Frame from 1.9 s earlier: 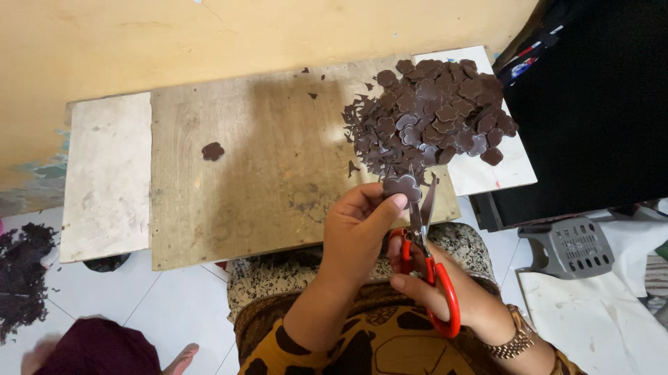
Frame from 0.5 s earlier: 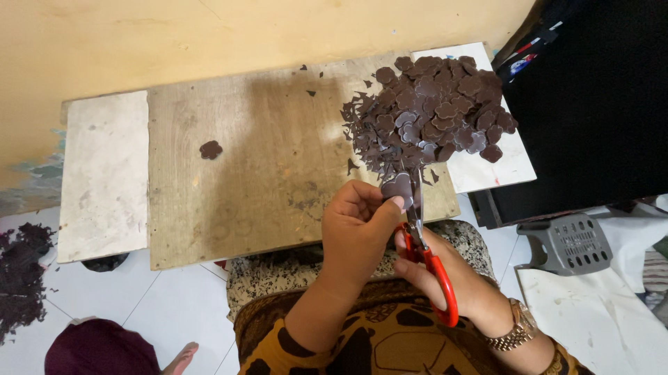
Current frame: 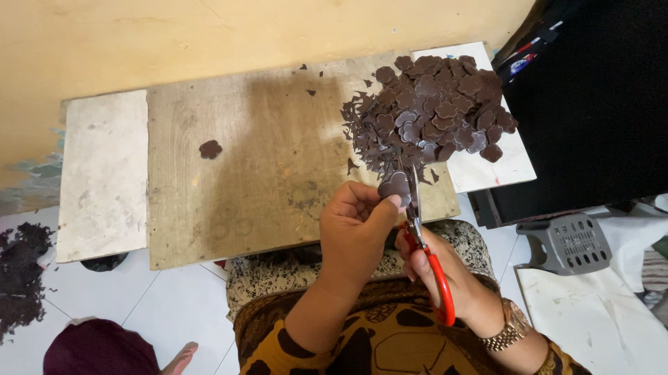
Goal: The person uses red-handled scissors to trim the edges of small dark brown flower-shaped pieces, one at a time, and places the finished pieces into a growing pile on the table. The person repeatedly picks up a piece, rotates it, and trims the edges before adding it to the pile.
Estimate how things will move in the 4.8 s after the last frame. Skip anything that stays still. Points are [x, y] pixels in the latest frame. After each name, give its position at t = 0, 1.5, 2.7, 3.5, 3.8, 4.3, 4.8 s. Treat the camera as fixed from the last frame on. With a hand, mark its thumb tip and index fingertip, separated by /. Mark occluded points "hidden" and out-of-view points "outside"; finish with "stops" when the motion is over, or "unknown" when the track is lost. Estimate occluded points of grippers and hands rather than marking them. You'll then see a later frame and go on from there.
red-handled scissors: [415, 229] [414, 231] [410, 233] [431, 225] [429, 224] [424, 225] [432, 226]
dark brown flower-shaped piece: [395, 190] [389, 194] [382, 192] [428, 237] [431, 242] [427, 239] [426, 238]
left hand: [394, 201]/[385, 201] [395, 203]/[383, 201] [388, 202]/[381, 193] [420, 250]/[427, 242] [427, 272]/[430, 247] [421, 263]/[424, 245] [420, 249]/[427, 241]
right hand: [422, 252]/[409, 261] [427, 256]/[413, 265] [414, 267]/[408, 263] [455, 251]/[412, 264] [445, 253]/[409, 261] [439, 256]/[409, 269] [445, 257]/[408, 266]

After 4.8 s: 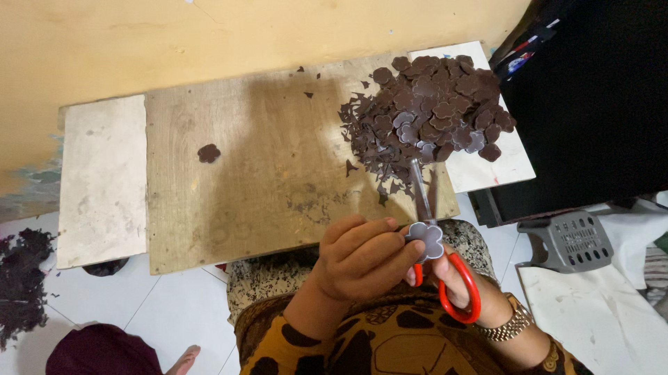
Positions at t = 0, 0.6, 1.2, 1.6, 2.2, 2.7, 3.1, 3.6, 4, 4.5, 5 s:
red-handled scissors: [431, 227] [486, 221] [493, 218] [493, 221] [444, 221] [432, 229] [436, 227] [425, 234] [424, 239] [419, 242] [414, 239]
dark brown flower-shaped piece: [425, 240] [421, 227] [429, 219] [427, 223] [402, 198] [407, 198] [406, 191] [398, 189] [407, 193] [407, 194] [405, 198]
left hand: [419, 250]/[426, 243] [400, 214]/[402, 209] [411, 227]/[420, 237] [407, 227]/[418, 237] [392, 201]/[389, 190] [402, 210]/[390, 180] [397, 211]/[395, 184] [385, 204]/[359, 166] [394, 209]/[370, 171] [388, 210]/[389, 204] [390, 216]/[371, 201]
right hand: [445, 258]/[408, 267] [436, 242]/[434, 248] [443, 236]/[440, 240] [447, 239]/[442, 241] [411, 254]/[419, 253] [410, 263]/[414, 256] [409, 255]/[418, 255] [405, 270]/[408, 259] [402, 276]/[405, 260] [402, 283]/[405, 262] [400, 286]/[408, 269]

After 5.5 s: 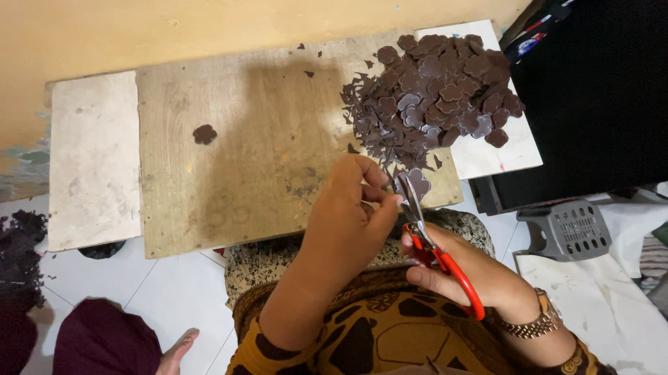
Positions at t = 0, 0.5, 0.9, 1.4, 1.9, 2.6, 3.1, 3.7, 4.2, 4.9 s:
dark brown flower-shaped piece: [412, 184] [418, 182] [418, 181] [417, 179] [416, 181] [414, 177] [413, 176] [414, 176] [415, 176] [392, 160]
left hand: [395, 199]/[377, 177] [401, 192]/[387, 178] [402, 190]/[387, 174] [403, 191]/[382, 174] [399, 194]/[382, 182] [399, 187]/[377, 177] [396, 188]/[377, 175] [398, 190]/[380, 175] [398, 188]/[377, 176] [382, 176]/[358, 164]
right hand: [407, 275]/[411, 256] [412, 271]/[419, 252] [411, 270]/[419, 251] [410, 272]/[416, 248] [414, 274]/[417, 253] [444, 263]/[437, 264] [442, 263]/[437, 263] [439, 262]/[425, 257] [439, 260]/[433, 259] [433, 259]/[422, 254]

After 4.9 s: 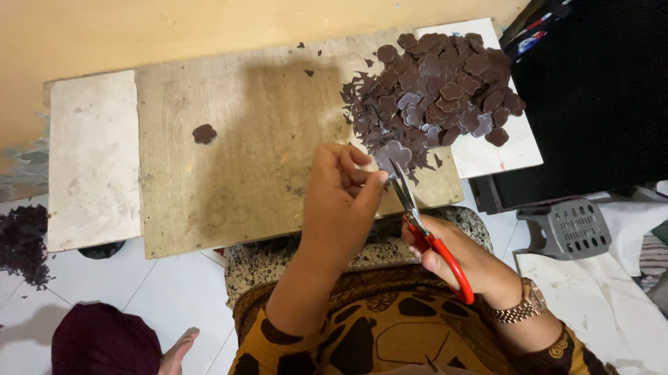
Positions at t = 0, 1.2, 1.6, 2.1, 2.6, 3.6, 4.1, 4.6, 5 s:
red-handled scissors: [413, 216] [493, 169] [449, 166] [439, 197] [420, 215] [420, 210] stops
dark brown flower-shaped piece: [392, 158] [405, 183] [387, 172] [383, 181] [400, 192] [400, 191] [395, 190] stops
left hand: [383, 175]/[358, 163] [393, 186]/[387, 178] [379, 179]/[374, 170] [386, 187]/[371, 178] [396, 191]/[389, 184] [395, 189]/[389, 188] [393, 188]/[385, 184] stops
right hand: [433, 258]/[422, 253] [411, 204]/[440, 195] [410, 182]/[423, 181] [398, 226]/[414, 227] [405, 254]/[401, 240] [429, 232]/[416, 252] [426, 228]/[422, 250] [434, 242]/[397, 239] [425, 241]/[411, 243]

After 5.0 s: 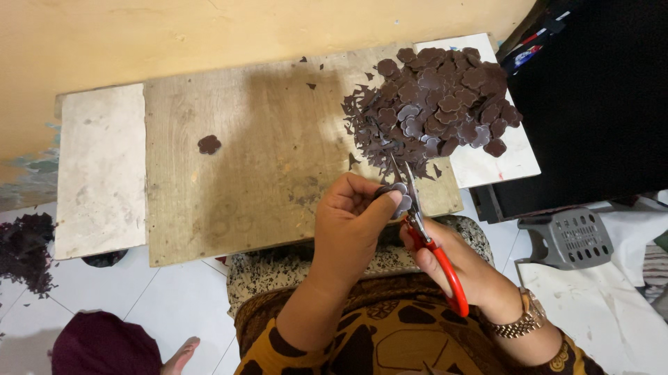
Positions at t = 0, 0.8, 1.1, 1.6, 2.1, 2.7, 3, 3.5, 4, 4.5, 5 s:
dark brown flower-shaped piece: [392, 199] [393, 196] [391, 195] [382, 192] [385, 187] [387, 190] [390, 190] [392, 189] [391, 190] stops
left hand: [393, 196]/[382, 196] [393, 192]/[384, 193] [391, 192]/[382, 193] [387, 195]/[383, 184] [387, 195]/[392, 177] [392, 200]/[377, 166] [395, 201]/[377, 167] [397, 199]/[380, 170] [395, 200]/[377, 173] [398, 204]/[379, 173] [398, 206]/[381, 178]
right hand: [424, 250]/[412, 252] [422, 242]/[413, 256] [420, 241]/[414, 256] [426, 239]/[418, 252] [425, 250]/[416, 260] stops

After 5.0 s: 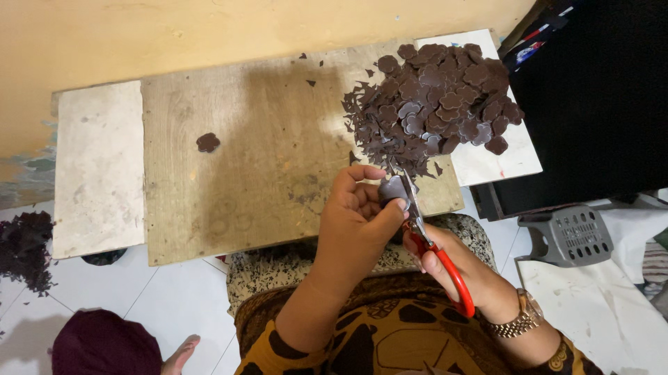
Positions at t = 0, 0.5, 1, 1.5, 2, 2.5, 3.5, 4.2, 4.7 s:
dark brown flower-shaped piece: [394, 193] [398, 201] [405, 204] [404, 203] [402, 206] [405, 210] [415, 204] [417, 215] [416, 212]
left hand: [400, 205]/[382, 177] [402, 205]/[393, 193] [404, 207]/[397, 203] [407, 204]/[404, 200] [406, 206]/[400, 199] [403, 208]/[399, 203] [412, 200]/[404, 197] [410, 211]/[404, 206] [409, 207]/[399, 203]
right hand: [432, 254]/[422, 262] [438, 262]/[413, 264] [442, 259]/[409, 255] [438, 261]/[414, 256] [442, 257]/[421, 265] [442, 259]/[420, 264] [430, 248]/[417, 252] [432, 260]/[399, 240] [436, 255]/[426, 261]

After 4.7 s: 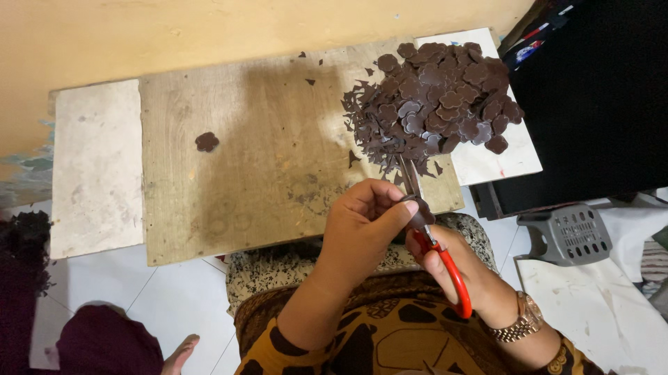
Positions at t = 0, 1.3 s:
red-handled scissors: [425, 227] [438, 219]
right hand: [436, 255]/[426, 261] [412, 248]/[411, 242]

